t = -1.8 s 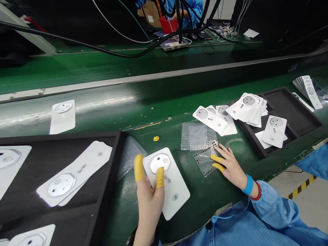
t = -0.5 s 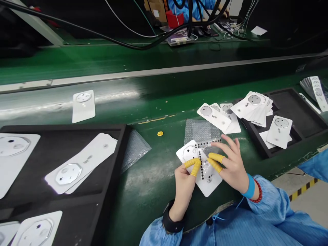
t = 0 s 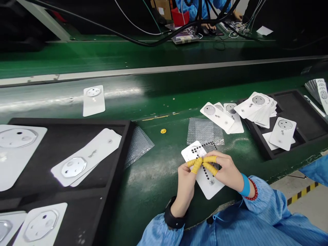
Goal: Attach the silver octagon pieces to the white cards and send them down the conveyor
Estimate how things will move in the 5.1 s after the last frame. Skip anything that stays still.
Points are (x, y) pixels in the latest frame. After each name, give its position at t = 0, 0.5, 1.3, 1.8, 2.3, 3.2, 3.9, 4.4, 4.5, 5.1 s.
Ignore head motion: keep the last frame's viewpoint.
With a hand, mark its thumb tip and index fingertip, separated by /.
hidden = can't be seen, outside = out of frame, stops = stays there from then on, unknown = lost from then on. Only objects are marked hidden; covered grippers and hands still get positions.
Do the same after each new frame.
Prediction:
white card with silver octagon: (204, 170) (201, 168) (208, 182) (213, 180) (216, 190) (216, 186) (218, 196) (272, 141) (279, 134) (283, 135)
clear sheet with black dot stickers: (207, 162) (207, 157) (206, 145) (206, 145) (206, 145) (206, 145) (206, 145) (206, 145) (206, 145) (204, 163)
left hand: (204, 160)/(205, 161) (202, 162)/(204, 162) (213, 186)/(186, 155) (213, 191)/(197, 157) (214, 180)/(209, 159) (215, 173)/(214, 164) (199, 169)/(205, 172) (188, 163)/(185, 160) (189, 161)/(185, 158) (197, 160)/(190, 152)
right hand: (206, 163)/(202, 163) (205, 167)/(202, 169) (207, 172)/(203, 174) (209, 175)/(213, 149) (214, 165)/(212, 144) (214, 165)/(213, 148) (216, 164)/(212, 150) unknown

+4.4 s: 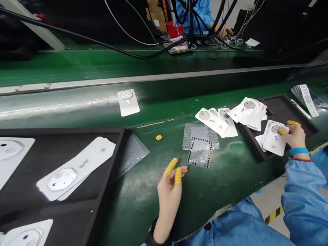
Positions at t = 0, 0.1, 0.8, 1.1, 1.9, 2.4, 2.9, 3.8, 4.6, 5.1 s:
white card with silver octagon: (262, 144) (269, 137) stops
white card with silver octagon: (128, 103) (128, 103) (128, 103) (128, 103) (128, 103) (137, 88) (173, 95) (222, 163) (219, 175) (218, 173)
clear sheet with black dot stickers: (200, 152) (200, 152) (199, 167) (195, 165) (192, 176) (185, 163) stops
left hand: (183, 168)/(181, 166) (185, 167)/(181, 163) (193, 165)/(185, 158) (193, 165)/(182, 157) (186, 166)/(179, 160) (154, 92)/(147, 91) (172, 109)/(168, 106) (210, 183)/(203, 169) (209, 171)/(205, 179) (210, 172)/(207, 181)

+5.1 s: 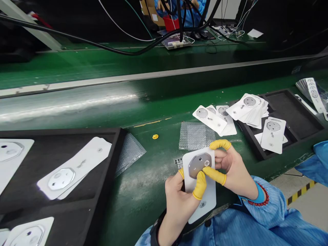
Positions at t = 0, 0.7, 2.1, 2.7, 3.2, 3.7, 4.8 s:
white card with silver octagon: (200, 184) (202, 182) (198, 182) (195, 175) (195, 182) (195, 191) (194, 195)
left hand: (203, 173)/(200, 183) (204, 179)/(202, 182) (198, 173)/(203, 175) (191, 177)/(197, 187) (192, 189)/(199, 189) (194, 188)/(205, 181) (205, 183)/(202, 189)
right hand: (201, 177)/(211, 151) (201, 176)/(212, 151) (209, 171)/(203, 167) (206, 166)/(198, 169) (210, 179)/(200, 180) (218, 185)/(200, 180) (208, 174)/(210, 154)

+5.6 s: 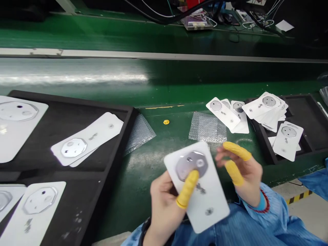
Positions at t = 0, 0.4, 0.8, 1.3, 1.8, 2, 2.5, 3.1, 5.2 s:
white card with silver octagon: (197, 187) (153, 178) (201, 177) (194, 167) (192, 166) (194, 167) (162, 173) (206, 183) (220, 170)
clear sheet with black dot stickers: (197, 159) (197, 161) (204, 158) (199, 155) (202, 156) (201, 159) (197, 157) (198, 151) (198, 151)
left hand: (197, 178)/(191, 175) (157, 165)/(153, 154) (199, 164)/(200, 170) (196, 156)/(195, 162) (192, 155)/(187, 160) (193, 156)/(188, 161) (165, 163)/(152, 150) (205, 183)/(209, 181) (203, 153)/(200, 148)
right hand: (219, 168)/(220, 147) (207, 163)/(199, 164) (221, 161)/(209, 168) (202, 161)/(195, 160) (203, 166)/(196, 166) (206, 164)/(196, 166) (204, 155)/(201, 154) (208, 171)/(204, 174) (229, 158)/(228, 138)

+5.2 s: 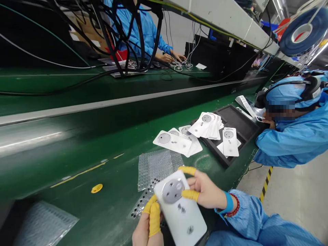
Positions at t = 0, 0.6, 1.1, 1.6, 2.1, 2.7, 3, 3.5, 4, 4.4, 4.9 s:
white card with silver octagon: (180, 208) (229, 140) (228, 143) stops
white card with silver octagon: (173, 142) (173, 142) (173, 142) (173, 142) (173, 142) (173, 142) (175, 144) (158, 163) (168, 208) (168, 210) (175, 221)
clear sheet with black dot stickers: (145, 200) (145, 200) (151, 203) (150, 221) (159, 207) (157, 222) stops
clear bubble wrap piece: (159, 168) (159, 168) (152, 176) (149, 175) stops
left hand: (156, 203)/(156, 196) (129, 219)/(124, 217) (139, 221)/(130, 218) (152, 210)/(139, 205) (150, 226)/(139, 209) (127, 210)/(128, 200) (166, 140)/(155, 135) (153, 154)/(130, 146) (170, 202)/(164, 196) (169, 214)/(170, 208) (167, 209)/(163, 194)
right hand: (183, 191)/(181, 167) (215, 147)/(215, 140) (171, 196)/(163, 186) (167, 207)/(160, 208) (159, 231)/(167, 233) (158, 217)/(155, 219) (165, 192)/(166, 194) (183, 164)/(183, 164) (171, 192)/(165, 196) (169, 200)/(177, 178) (168, 201)/(176, 176)

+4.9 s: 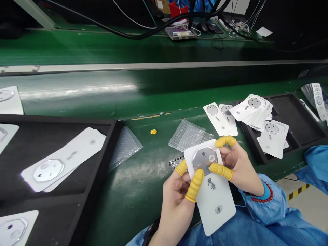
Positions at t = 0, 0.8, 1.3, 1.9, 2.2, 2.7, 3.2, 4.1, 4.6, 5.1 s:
white card with silver octagon: (210, 186) (205, 188) (125, 196) (179, 192) (184, 190) (188, 199) (186, 189) (169, 185) (170, 211) (185, 205)
clear sheet with black dot stickers: (177, 163) (177, 163) (186, 173) (196, 174) (201, 177) (202, 172) (194, 172) (192, 170) (182, 166) (182, 166)
left hand: (207, 174)/(201, 158) (212, 173)/(202, 163) (123, 177)/(83, 170) (177, 177)/(185, 177) (186, 172)/(190, 174) (185, 173)/(186, 184) (181, 176)/(182, 178) (169, 168)/(170, 172) (160, 204)/(142, 173) (178, 217)/(165, 183)
right hand: (209, 167)/(217, 149) (209, 166)/(211, 151) (191, 170)/(190, 156) (204, 173)/(195, 162) (207, 176)/(195, 163) (189, 181)/(190, 187) (185, 170)/(184, 172) (195, 166)/(186, 167) (191, 170)/(189, 174) (182, 193)/(175, 199)

